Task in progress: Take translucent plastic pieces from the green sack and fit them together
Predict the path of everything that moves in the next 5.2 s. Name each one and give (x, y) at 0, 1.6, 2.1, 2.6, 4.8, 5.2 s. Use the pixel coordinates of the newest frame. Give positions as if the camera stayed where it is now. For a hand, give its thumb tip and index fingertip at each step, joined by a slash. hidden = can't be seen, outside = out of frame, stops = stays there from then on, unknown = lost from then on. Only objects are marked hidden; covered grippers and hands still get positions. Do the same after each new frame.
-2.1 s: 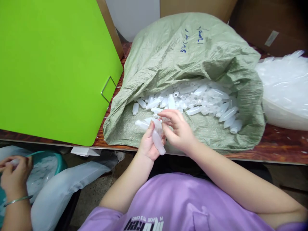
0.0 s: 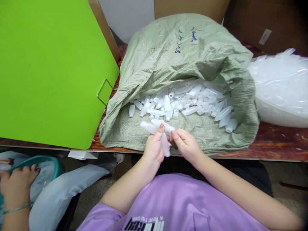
bunch of translucent plastic tubes: (160, 133) (154, 174) hidden hidden hidden hidden
small translucent plastic cap: hidden hidden (200, 122) (197, 130) (192, 133) (192, 134)
left hand: (162, 124)/(165, 124) (166, 176)/(165, 178) unknown
right hand: (172, 134)/(172, 141) (175, 118)/(175, 113) (199, 125)/(196, 118) (195, 133)/(194, 127) (192, 136)/(188, 133) (191, 136)/(188, 133)

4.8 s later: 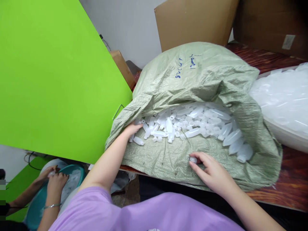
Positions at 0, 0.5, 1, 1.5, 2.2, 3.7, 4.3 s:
small translucent plastic cap: (193, 160) (194, 159) (197, 155) (187, 161) (185, 176) hidden hidden
bunch of translucent plastic tubes: hidden (141, 130) (148, 128) (172, 163) hidden (164, 165) (166, 157)
left hand: (143, 124)/(140, 121) (143, 135)/(140, 127) (148, 133)/(147, 124) (175, 182)/(173, 166) unknown
right hand: (192, 163)/(190, 159) (191, 163)/(190, 158) (195, 160)/(194, 151) (186, 166)/(182, 157) (183, 177)/(184, 180) (177, 150)/(177, 151) (175, 152)/(174, 145)

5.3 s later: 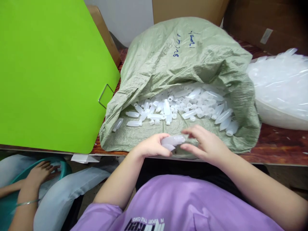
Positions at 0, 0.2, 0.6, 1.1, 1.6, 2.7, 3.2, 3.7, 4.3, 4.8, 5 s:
bunch of translucent plastic tubes: (171, 142) (173, 143) (172, 140) (169, 142) (163, 135) (164, 128) (163, 130) (164, 132) (166, 134) (166, 135) (152, 143)
small translucent plastic cap: hidden hidden hidden hidden hidden (178, 137) (174, 137) (174, 141) (174, 143) (172, 145) (156, 160)
left hand: (170, 157)/(173, 147) (170, 156)/(173, 147) (171, 154)/(173, 145) (167, 152)/(167, 147) (170, 141)/(168, 134) (161, 123)/(165, 124) (158, 124)/(163, 126) (158, 126)/(163, 128) (163, 129)/(166, 132) (162, 131)/(166, 130) (150, 147)/(155, 145)
right hand: (182, 144)/(181, 140) (183, 141)/(180, 139) (183, 141)/(180, 139) (174, 143)/(176, 145) (185, 123)/(184, 119) (174, 138)/(174, 138) (173, 140)/(171, 140) (171, 143)/(173, 142) (170, 145)/(176, 148) (169, 148)/(172, 153) (181, 138)/(178, 134)

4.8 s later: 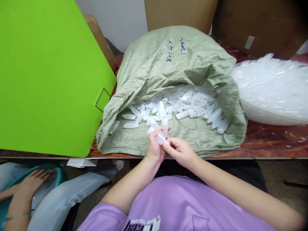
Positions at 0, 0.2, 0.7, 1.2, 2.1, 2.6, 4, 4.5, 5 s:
bunch of translucent plastic tubes: (161, 135) (147, 143) (170, 173) hidden hidden hidden hidden hidden hidden
small translucent plastic cap: (167, 144) (151, 159) hidden hidden hidden hidden hidden hidden hidden
small translucent plastic cap: hidden hidden hidden hidden (187, 136) (178, 137) (181, 145) (181, 147) (179, 150)
bunch of translucent plastic tubes: hidden hidden hidden hidden hidden (157, 141) (175, 143) (174, 145) (173, 147)
left hand: (157, 131)/(161, 130) (145, 146)/(151, 145) (172, 165)/(173, 173) (184, 158)/(184, 159) (132, 129)/(134, 117) (153, 145)/(155, 130) (170, 148)/(175, 126) (172, 150)/(174, 129) (171, 152)/(174, 135)
right hand: (164, 147)/(167, 152) (175, 137)/(172, 134) (199, 115)/(198, 115) (199, 118)/(197, 113) (187, 139)/(183, 133) (177, 143)/(174, 135) (180, 148)/(180, 146) (179, 153)/(179, 148) (173, 152)/(181, 158)

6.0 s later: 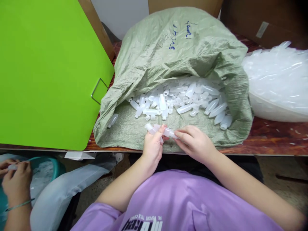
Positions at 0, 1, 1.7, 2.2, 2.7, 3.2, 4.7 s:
bunch of translucent plastic tubes: (161, 132) (160, 133) (154, 137) (139, 177) hidden hidden hidden
small translucent plastic cap: hidden hidden (193, 115) (193, 113) (196, 117) (189, 132) (185, 146)
left hand: (164, 125)/(163, 127) (164, 128)/(160, 128) (163, 134)/(156, 132) (149, 177)/(146, 178) unknown
right hand: (178, 140)/(174, 137) (174, 139)/(173, 134) (168, 141)/(171, 146) (199, 117)/(192, 113) (194, 121)/(194, 116) (187, 137)/(186, 130) (188, 151)/(182, 148)

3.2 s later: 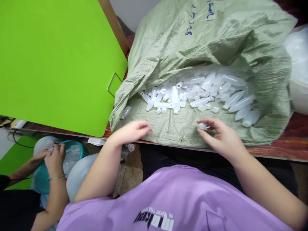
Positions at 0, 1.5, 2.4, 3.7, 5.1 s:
small translucent plastic cap: (203, 126) (196, 138) (196, 139) (173, 156) hidden
translucent plastic tube: hidden (182, 136) (183, 137) (163, 149) hidden
left hand: (150, 132)/(151, 134) (183, 128)/(176, 136) (187, 130)/(182, 138) (165, 141)/(162, 147) (189, 144)/(190, 141)
right hand: (200, 131)/(199, 124) (199, 145)/(192, 141) (196, 141)/(194, 139) (190, 128)/(190, 132) (197, 128)/(197, 132)

